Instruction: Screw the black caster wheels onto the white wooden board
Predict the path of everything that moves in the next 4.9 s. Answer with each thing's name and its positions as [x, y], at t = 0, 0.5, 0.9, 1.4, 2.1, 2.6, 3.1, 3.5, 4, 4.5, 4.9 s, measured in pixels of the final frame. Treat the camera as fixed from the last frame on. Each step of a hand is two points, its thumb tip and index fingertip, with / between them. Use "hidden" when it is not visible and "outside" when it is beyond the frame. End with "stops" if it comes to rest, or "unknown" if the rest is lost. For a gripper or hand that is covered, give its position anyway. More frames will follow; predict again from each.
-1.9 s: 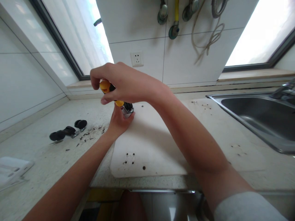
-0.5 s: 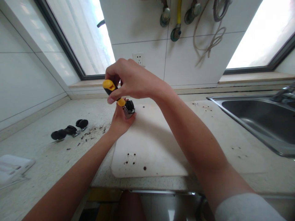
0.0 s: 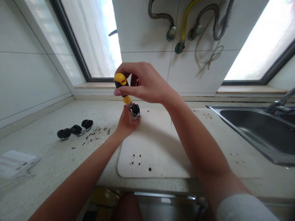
yellow and black screwdriver: [125, 94] [162, 100] [161, 104] [159, 105] [162, 104] [161, 104] [161, 104] [159, 106] [157, 111] [157, 112] [160, 107]
left hand: [139, 116]/[133, 102] [139, 115]/[138, 104] [143, 117]/[136, 107] [144, 118]/[137, 112] [104, 130]/[103, 128] [103, 131]/[102, 129] [109, 134]/[107, 134] [119, 118]/[116, 116] [130, 113]/[127, 109] [129, 114]/[127, 111] [133, 111]/[128, 104]
right hand: [113, 92]/[121, 83] [161, 99]/[169, 100] [162, 107]/[164, 101] [158, 107]/[161, 103] [165, 106]/[166, 102] [165, 106]/[166, 103] [165, 107]/[166, 103] [166, 106]/[167, 103] [164, 108]/[166, 104] [163, 109]/[166, 104] [168, 103]/[170, 101]

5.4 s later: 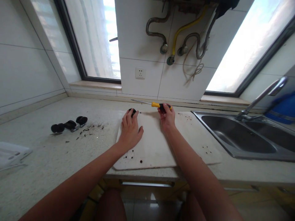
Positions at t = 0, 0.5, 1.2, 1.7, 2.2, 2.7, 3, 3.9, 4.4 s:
yellow and black screwdriver: [156, 105] [127, 87] [122, 94] [122, 95] [122, 95] [122, 97] [120, 98] [123, 97] [120, 91]
small dark screw: [132, 100] [120, 104] [124, 114] [124, 115] [124, 115] [125, 115] [123, 115] [125, 115] hidden
left hand: [139, 126]/[138, 112] [141, 127]/[141, 115] [142, 128]/[143, 117] [142, 128]/[143, 117] [143, 128]/[142, 117] [143, 128]/[143, 118] [143, 128]/[143, 116] [142, 129]/[142, 118] [142, 130]/[140, 118]
right hand: [164, 102]/[166, 105] [123, 74]/[132, 80] [113, 84]/[119, 85] [113, 84]/[120, 85] [113, 83]/[120, 84] [111, 87]/[114, 84] [109, 83]/[114, 86] [118, 86]/[112, 81] [120, 88]/[116, 81]

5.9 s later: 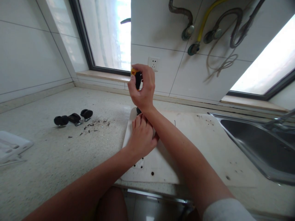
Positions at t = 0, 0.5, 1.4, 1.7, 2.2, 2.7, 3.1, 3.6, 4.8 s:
right hand: [134, 76]/[131, 68] [134, 77]/[130, 68] [135, 76]/[129, 67] [133, 76]/[129, 67] [132, 77]/[127, 67] [132, 75]/[129, 67] [132, 74]/[130, 67] [130, 71]/[129, 68] [138, 67]/[139, 62]

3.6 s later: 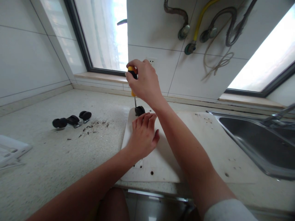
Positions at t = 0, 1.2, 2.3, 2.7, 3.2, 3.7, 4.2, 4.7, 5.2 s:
yellow and black screwdriver: [133, 87] [137, 82] [171, 104] stops
black caster wheel: [85, 116] [85, 116] [85, 116] [85, 116] [85, 116] [89, 115] [105, 109] [126, 110] [126, 145]
left hand: [155, 130]/[156, 116] [153, 129]/[155, 116] [142, 116]/[139, 106] [139, 114]/[136, 103] [135, 107]/[132, 101] [91, 116]/[87, 116] [107, 110]/[104, 107] [126, 116]/[126, 106] [133, 137]/[131, 133]
right hand: [127, 71]/[126, 69] [134, 67]/[135, 62] [182, 103]/[182, 108] stops

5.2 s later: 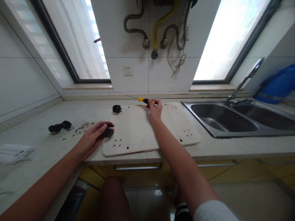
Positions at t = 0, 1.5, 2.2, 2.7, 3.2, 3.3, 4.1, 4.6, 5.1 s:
yellow and black screwdriver: [142, 100] [142, 101] [142, 100] [143, 100] [144, 98] [143, 98] [128, 108] stops
black caster wheel: [108, 133] [112, 140] stops
left hand: [109, 124]/[111, 124] [116, 145]/[119, 137] [117, 145]/[120, 136] [107, 126]/[108, 125] [88, 129]/[85, 132] [87, 129]/[84, 133] [98, 115]/[98, 112] [100, 116]/[99, 113] [101, 114]/[99, 113]
right hand: [149, 97]/[152, 101] [149, 97]/[152, 101] [149, 97]/[152, 101] [150, 97]/[153, 100] [152, 96]/[154, 100] [152, 96]/[154, 101] [138, 103]/[140, 105] stops

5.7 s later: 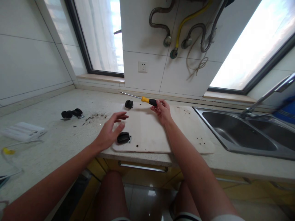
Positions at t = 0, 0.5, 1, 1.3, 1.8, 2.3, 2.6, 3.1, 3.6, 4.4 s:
yellow and black screwdriver: [146, 100] [146, 98] [154, 98] [140, 103] [138, 107] [138, 108] [138, 108] [137, 110] stops
small dark screw: [121, 92] [122, 92] [139, 127] [135, 124] [137, 125] [138, 124] stops
left hand: [126, 122]/[126, 113] [132, 137]/[132, 126] [129, 137]/[130, 129] stops
right hand: [156, 100]/[157, 103] [155, 96]/[157, 99] [161, 79]/[158, 82] [139, 84]/[140, 85] [134, 93]/[135, 92] [134, 95]/[134, 94] [132, 97]/[133, 95] [130, 99]/[133, 99] [127, 104]/[126, 103] [129, 104]/[119, 97]

